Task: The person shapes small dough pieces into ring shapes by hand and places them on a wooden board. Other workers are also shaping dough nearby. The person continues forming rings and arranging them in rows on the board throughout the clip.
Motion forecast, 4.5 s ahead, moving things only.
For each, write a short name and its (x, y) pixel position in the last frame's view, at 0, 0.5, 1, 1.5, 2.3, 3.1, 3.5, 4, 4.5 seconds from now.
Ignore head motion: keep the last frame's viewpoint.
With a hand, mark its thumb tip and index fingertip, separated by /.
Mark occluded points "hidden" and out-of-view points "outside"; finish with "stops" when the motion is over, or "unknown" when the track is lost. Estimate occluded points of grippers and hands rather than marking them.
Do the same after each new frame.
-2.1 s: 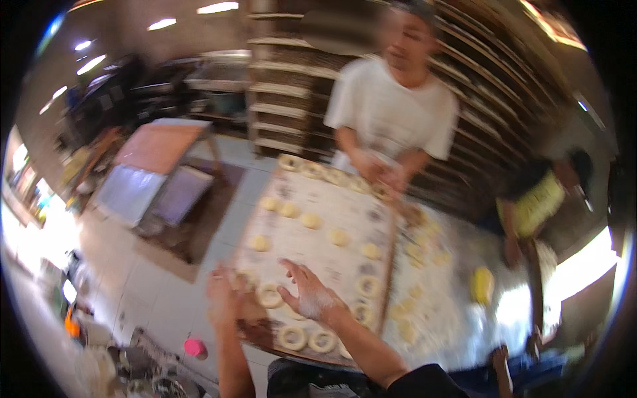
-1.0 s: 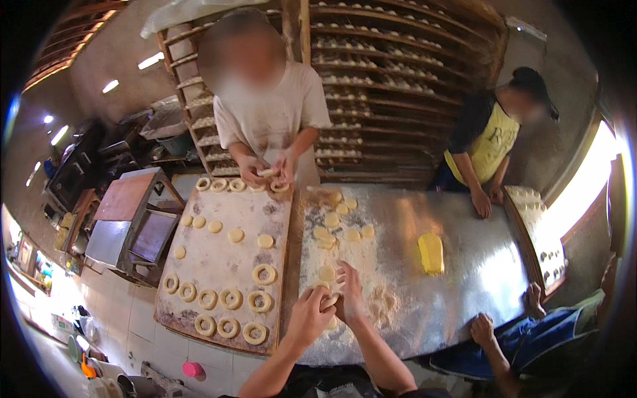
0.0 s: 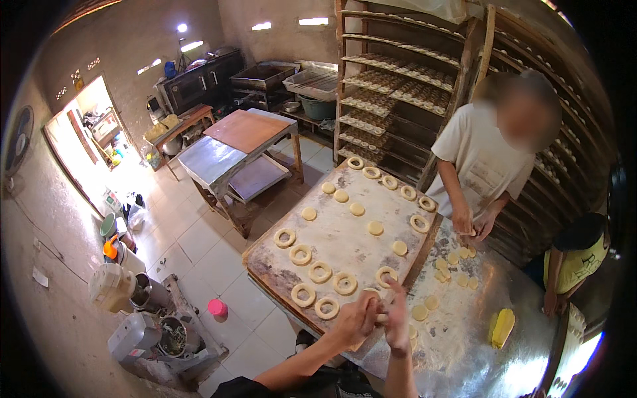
dough ring: (381, 314) (320, 283) (295, 264) (290, 278) stops
dough ring: (410, 342) (410, 342) (410, 342) (410, 342) (401, 329) (419, 321) (395, 308) (327, 276) (283, 248)
left hand: (376, 302)/(375, 295) (314, 273)/(314, 266) (295, 252)/(292, 249) (286, 279)/(277, 252) (397, 331)/(397, 323) (410, 325)/(418, 305) (398, 308)/(395, 296) (330, 273)/(329, 266) (279, 243)/(282, 240)
right hand: (402, 314)/(382, 284) (322, 278)/(319, 263) (298, 244)/(312, 234) (292, 280)/(307, 255) (401, 331)/(409, 329) (438, 321)/(425, 309) (401, 312)/(401, 289) (325, 276)/(328, 257) (287, 243)/(289, 228)

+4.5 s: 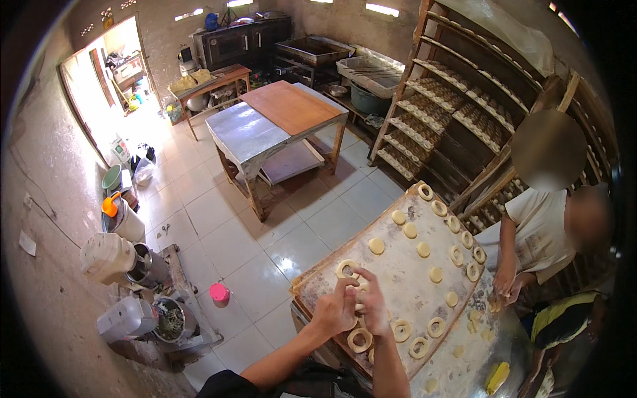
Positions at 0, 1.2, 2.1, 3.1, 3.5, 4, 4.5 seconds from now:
dough ring: (359, 300) (322, 291) stops
dough ring: (430, 384) (430, 384) (451, 385) (453, 367) (446, 345) (446, 320) (422, 312)
left hand: (352, 289)/(354, 285) (317, 281)/(316, 257) (449, 388)/(447, 380) (449, 366)/(447, 359) (440, 328)/(441, 324) (443, 303)/(439, 299) (422, 301)/(424, 269)
right hand: (365, 294)/(363, 270) (402, 344)/(408, 333) (445, 385)/(458, 376) (462, 371)/(453, 349) (458, 332)/(454, 318) (465, 315)/(458, 298) (436, 312)/(453, 302)

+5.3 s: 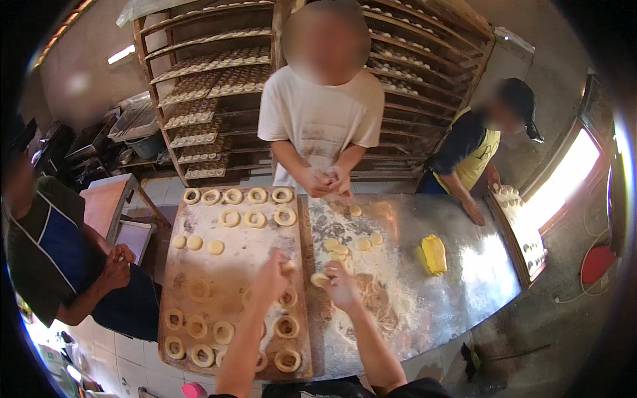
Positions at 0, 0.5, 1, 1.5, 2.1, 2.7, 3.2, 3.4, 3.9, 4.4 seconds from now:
dough ring: (288, 267) (371, 289) (371, 295) (336, 303) (290, 298) (274, 274) (287, 266) stops
dough ring: (320, 280) hidden hidden hidden hidden hidden hidden hidden (350, 308) (350, 308)
left hand: (293, 271)/(286, 260) (368, 298)/(359, 291) (370, 298)/(362, 294) (331, 306)/(326, 294) (286, 284)/(285, 277) (275, 258)/(275, 254) (283, 235)/(268, 223) (284, 265)/(275, 238) (280, 265)/(272, 239) (344, 289)/(335, 281)
right hand: (323, 282)/(325, 268) (369, 292)/(373, 285) (360, 290)/(378, 260) (336, 307)/(328, 284) (312, 290)/(286, 268) (297, 253)/(282, 241) (301, 241)/(324, 230) (296, 266)/(310, 235) (349, 281)/(354, 271) (356, 288)/(356, 279)

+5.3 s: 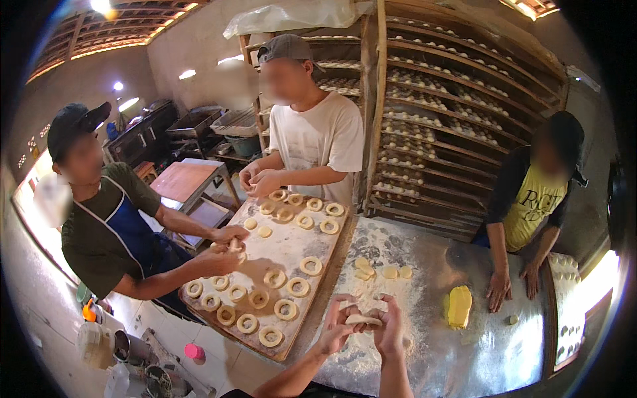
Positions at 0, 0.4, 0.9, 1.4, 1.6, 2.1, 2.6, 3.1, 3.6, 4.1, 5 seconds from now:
dough ring: (350, 325) (350, 325) (350, 325) (350, 325) (350, 325) (350, 325) (350, 325) (361, 322) (371, 328) (358, 318) (298, 283)
dough ring: (362, 319) (353, 318) (309, 288) (298, 260) (297, 239) (290, 260) (285, 257) stops
left hand: (355, 318)/(356, 301) (343, 305)/(343, 302) (302, 274)/(305, 273) (291, 253)/(292, 251) (297, 238)/(295, 235) (292, 262)/(291, 239) (290, 274)/(289, 257) (357, 324)/(355, 319) (370, 335)/(371, 319) (358, 316)/(359, 306) (302, 283)/(305, 281)
right hand: (384, 305)/(375, 297) (362, 297)/(354, 282) (332, 277)/(315, 260) (310, 247)/(311, 243) (298, 233)/(311, 231) (296, 263)/(307, 239) (357, 323)/(365, 317) (362, 327)/(368, 322) (376, 319)/(393, 301) (367, 315)/(368, 299) (308, 284)/(306, 273)

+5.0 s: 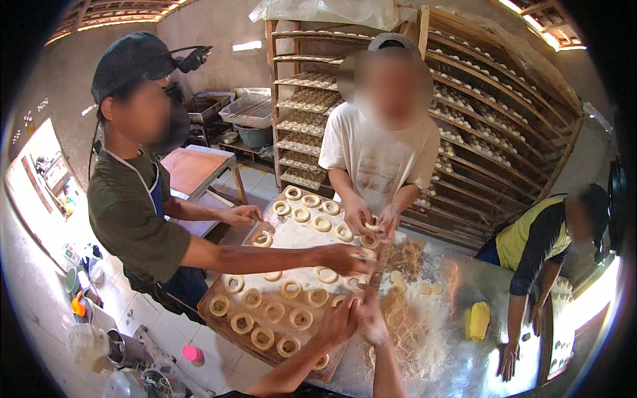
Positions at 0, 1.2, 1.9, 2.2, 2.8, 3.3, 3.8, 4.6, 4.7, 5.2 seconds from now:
dough ring: (357, 306) (303, 267) stops
dough ring: hidden hidden (423, 290) (412, 300) (426, 323) (423, 334) (391, 320) (299, 226) (295, 223) (275, 227)
left hand: (356, 304)/(355, 302) (303, 257)/(297, 237) (351, 289)/(352, 273) (405, 305)/(399, 299) (423, 328)/(425, 316) (416, 322)/(414, 311) (378, 305)/(375, 300) (297, 225)/(296, 224) (291, 219)/(291, 220) (274, 222)/(264, 205)
right hand: (369, 307)/(359, 294) (308, 259)/(325, 237) (425, 289)/(428, 287) (415, 301)/(420, 296) (426, 310)/(440, 292) (449, 317)/(426, 307) (401, 300)/(389, 289) (308, 222)/(305, 217) (298, 217)/(296, 216) (281, 225)/(294, 212)

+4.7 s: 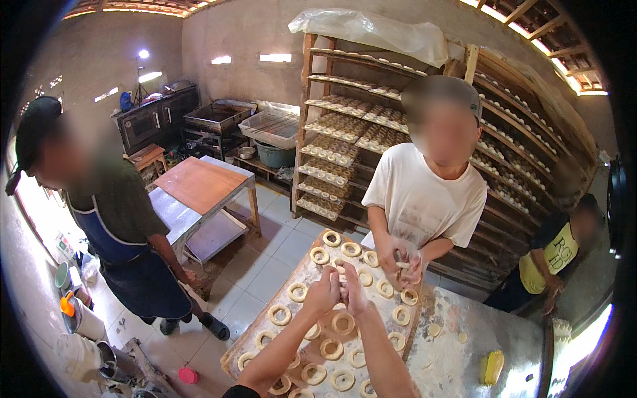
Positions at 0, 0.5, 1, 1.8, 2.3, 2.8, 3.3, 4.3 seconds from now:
dough ring: (341, 279) (309, 274) (305, 278) stops
dough ring: (462, 337) (462, 337) (462, 337) (457, 334) (473, 381) (467, 390) (422, 380) (351, 270)
left hand: (337, 274)/(335, 273) (306, 267)/(296, 246) (305, 271)/(292, 248) (423, 361)/(423, 353) (462, 381)/(466, 370) (459, 387)/(456, 377) (408, 365)/(403, 357) (348, 267)/(343, 264)
right hand: (344, 271)/(338, 267) (316, 272)/(331, 259) (324, 284)/(336, 270) (447, 337)/(453, 333) (463, 363)/(479, 351) (462, 384)/(456, 367) (447, 359)/(421, 340) (362, 261)/(354, 260)

